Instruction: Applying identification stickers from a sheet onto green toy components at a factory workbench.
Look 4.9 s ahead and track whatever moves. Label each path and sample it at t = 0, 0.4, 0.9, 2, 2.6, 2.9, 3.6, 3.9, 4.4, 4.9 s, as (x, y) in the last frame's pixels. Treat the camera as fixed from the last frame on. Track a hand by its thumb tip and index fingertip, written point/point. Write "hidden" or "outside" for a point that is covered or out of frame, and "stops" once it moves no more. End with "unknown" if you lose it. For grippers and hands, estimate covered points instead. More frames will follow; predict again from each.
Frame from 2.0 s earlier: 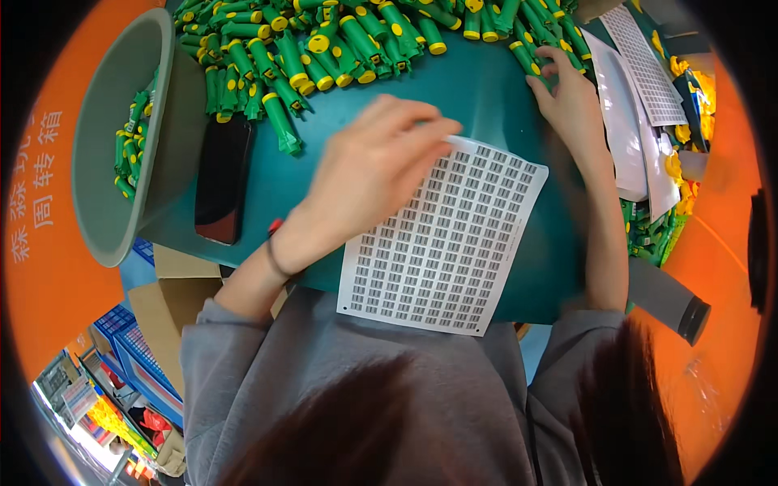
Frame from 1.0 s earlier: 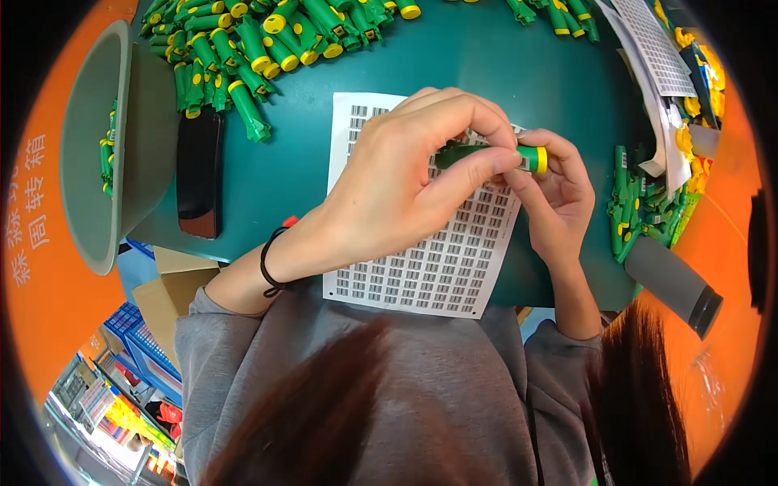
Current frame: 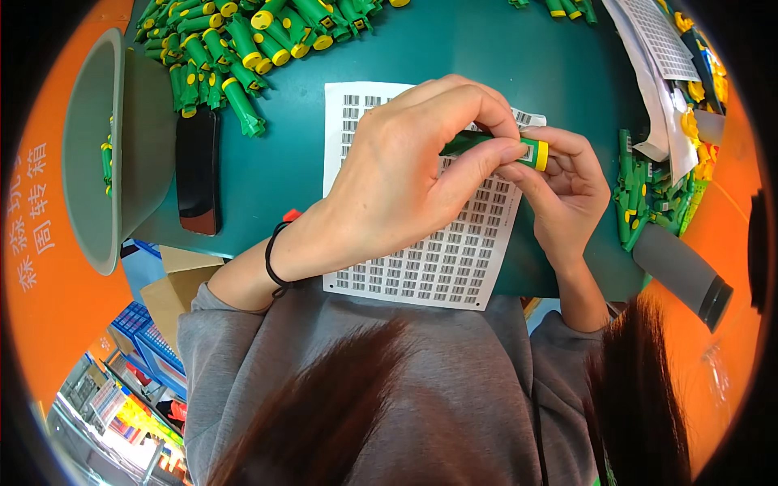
green toy tube with yellow cap: (495, 148) (496, 151) (494, 153) (194, 62) hidden hidden hidden hidden hidden hidden
green toy tube with yellow cap: hidden hidden hidden outside (536, 27) (567, 111) (503, 147) (499, 156) (497, 153) (79, 171)
left hand: (499, 147)/(502, 135) (501, 151)/(505, 140) (500, 153)/(503, 140) (184, 91)/(211, 68) (466, 110)/(473, 93) (472, 116)/(480, 110) (504, 150)/(504, 134) (500, 157)/(500, 141) (516, 156)/(500, 149) (71, 166)/(77, 139)
right hand: (505, 174)/(525, 130) (507, 173)/(523, 131) (502, 175)/(519, 132) (508, 118)/(517, 79) (544, 42)/(547, 17) (570, 123)/(572, 88) (513, 172)/(531, 128) (508, 181)/(523, 137) (505, 178)/(517, 130) (555, 2)/outside

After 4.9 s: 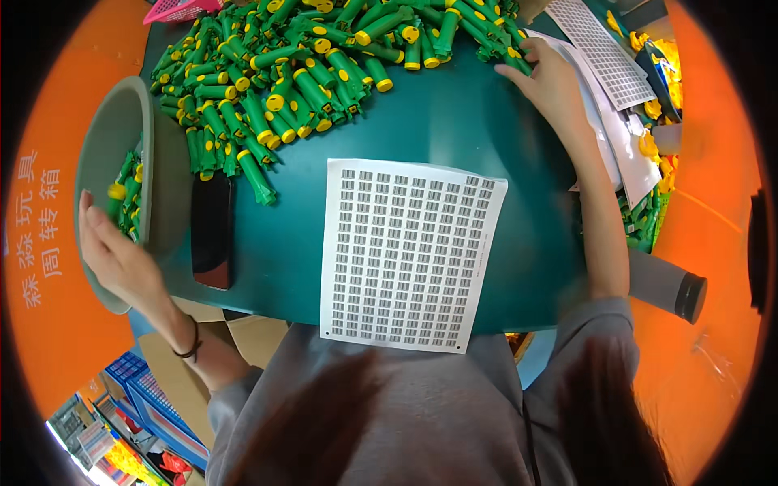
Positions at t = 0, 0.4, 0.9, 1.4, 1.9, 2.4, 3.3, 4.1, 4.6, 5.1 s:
green toy tube with yellow cap: (517, 60) (509, 89) (527, 158) (525, 157) (523, 157) (497, 174) (472, 209) (464, 243) hidden hidden
green toy tube with yellow cap: hidden (517, 79) (517, 79) (517, 79) (517, 79) (517, 79) (517, 79) (517, 79) (507, 65) (538, 163)
small barcode sticker: hidden hidden hidden hidden hidden (473, 191) (491, 210) hidden hidden hidden
left hand: (106, 197)/(111, 173) (455, 184)/(463, 168) (452, 189)/(462, 179) (447, 195)/(460, 183) (442, 195)/(464, 181) (455, 193)/(457, 183) (474, 208)/(469, 197) (462, 258)/(464, 253) (261, 166)/(263, 138) (464, 197)/(477, 184)
right hand: (513, 67)/(526, 50) (534, 110)/(529, 90) (543, 178)/(535, 152) (546, 176)/(533, 151) (544, 176)/(532, 151) (513, 194)/(522, 160) (487, 227)/(497, 191) (507, 223)/(417, 157) (504, 76)/(519, 68) (552, 169)/(547, 149)

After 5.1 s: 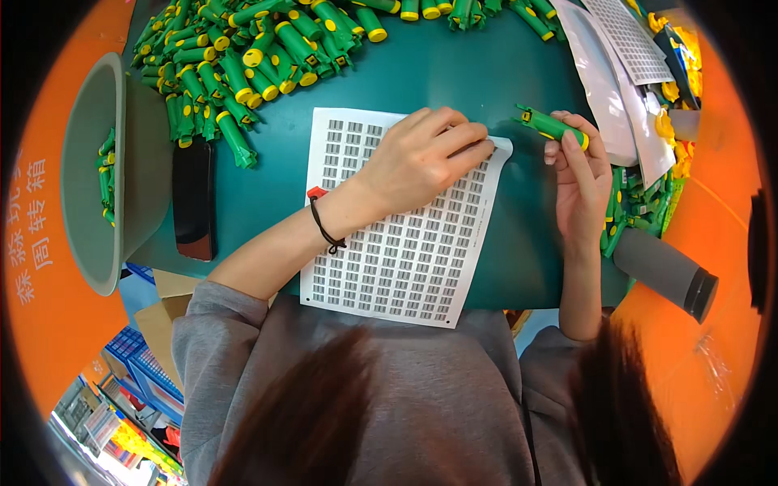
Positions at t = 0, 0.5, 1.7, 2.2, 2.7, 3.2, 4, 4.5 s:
white barcode sticker sheet: (399, 220) (398, 221) (398, 221) (401, 221) (402, 225) (402, 225) (384, 214) (397, 232)
green toy tube with yellow cap: (552, 128) (555, 121) (539, 123) (537, 122) (482, 170) (484, 175) hidden hidden
small barcode sticker: hidden hidden hidden (495, 162) (513, 180) (512, 183) hidden hidden
left hand: (467, 160)/(482, 146) (457, 159)/(486, 139) (477, 151)/(482, 144) (478, 161)/(479, 151) (494, 176)/(488, 166) (496, 176)/(485, 169) (135, 174)/(110, 165) (334, 164)/(330, 113)
right hand: (569, 135)/(563, 112) (576, 137)/(567, 116) (559, 141)/(558, 117) (549, 143)/(557, 117) (500, 193)/(516, 153) (498, 201)/(516, 160) (497, 169)/(516, 132) (514, 168)/(520, 135)

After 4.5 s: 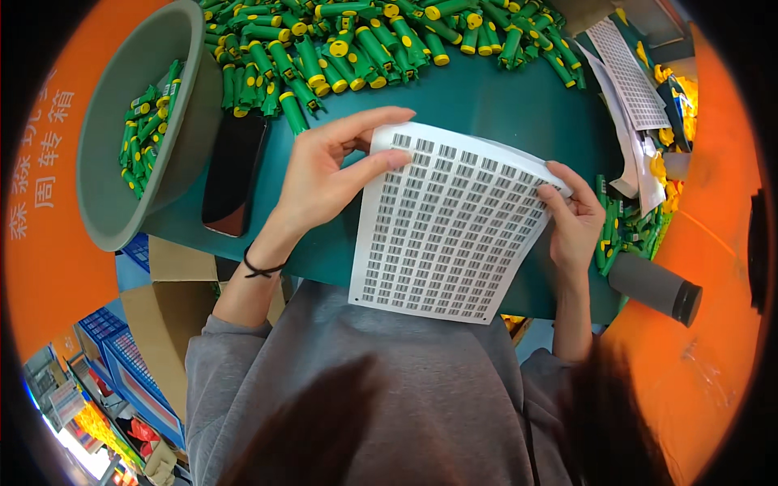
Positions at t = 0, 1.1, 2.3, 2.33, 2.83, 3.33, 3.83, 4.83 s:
left hand: (402, 158)/(405, 114) (411, 154)/(411, 132) (397, 156)/(399, 137) stops
right hand: (538, 188)/(545, 162) (452, 163)/(452, 141) (435, 162)/(428, 134) (436, 163)/(428, 136) (458, 160)/(455, 132) (469, 161)/(465, 131) (495, 167)/(495, 144) (509, 176)/(509, 146)

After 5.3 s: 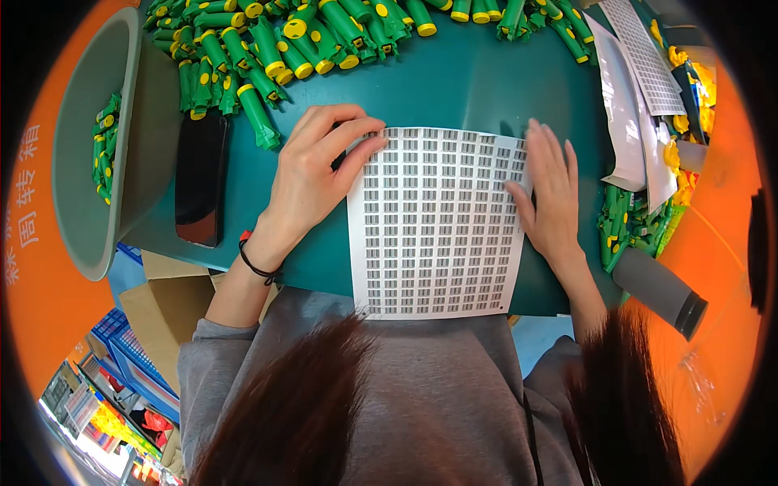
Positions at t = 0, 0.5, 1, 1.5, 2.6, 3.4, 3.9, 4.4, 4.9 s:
green toy tube with yellow cap: hidden hidden hidden hidden (510, 34) (479, 153) (512, 185) (502, 225) (477, 199)
small barcode sticker: hidden hidden (480, 166) (431, 102) (388, 43) (443, 77) (487, 101) (524, 173) (486, 124)
left hand: (376, 145)/(375, 126) (375, 145)/(374, 124) (449, 161)/(453, 141) (414, 111)/(410, 101) (394, 101)/(376, 55) (454, 160)/(422, 76) (486, 187)/(469, 107) (491, 234)/(502, 172) (478, 209)/(465, 124)
right hand: (513, 177)/(514, 135) (544, 175)/(548, 139) (534, 186)/(477, 145) (538, 23)/(514, 2) (515, 45)/(511, 23) (502, 181)/(508, 141) (611, 160)/(553, 103) (566, 141)/(500, 111) (534, 182)/(509, 128)

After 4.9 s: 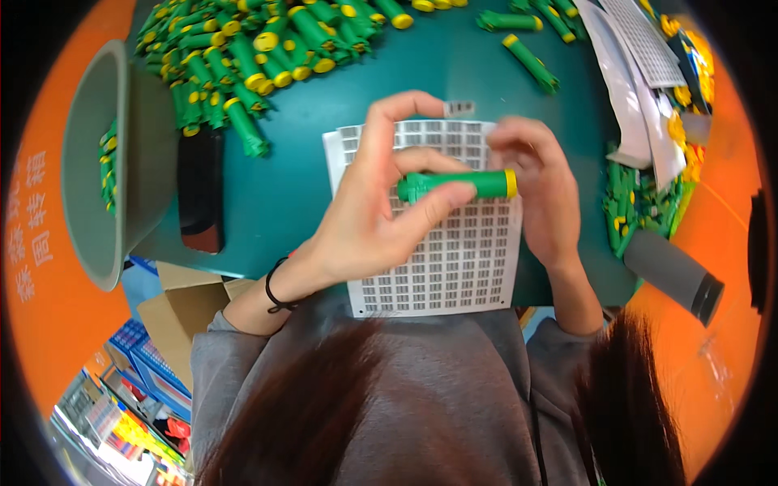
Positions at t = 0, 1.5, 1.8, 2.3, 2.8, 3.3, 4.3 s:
green toy tube with yellow cap: (458, 186) (478, 148) (474, 149) (453, 157) (442, 164) hidden hidden
green toy tube with yellow cap: (530, 63) (530, 63) (530, 63) (530, 63) (530, 63) (539, 63) (559, 122)
small barcode sticker: (459, 108) (489, 165) (489, 166) (485, 166) hidden hidden hidden
left hand: (460, 196)/(438, 111) (469, 166)/(460, 157) (470, 167)/(461, 157) (463, 137)/(444, 128) (468, 171)/(457, 174) (133, 145)/(112, 125) (486, 148)/(500, 135)
right hand: (518, 163)/(490, 110) (487, 184)/(499, 143) (488, 186)/(500, 146) (485, 190)/(495, 146) (468, 190)/(467, 142) (531, 67)/(538, 44) (578, 135)/(573, 110)

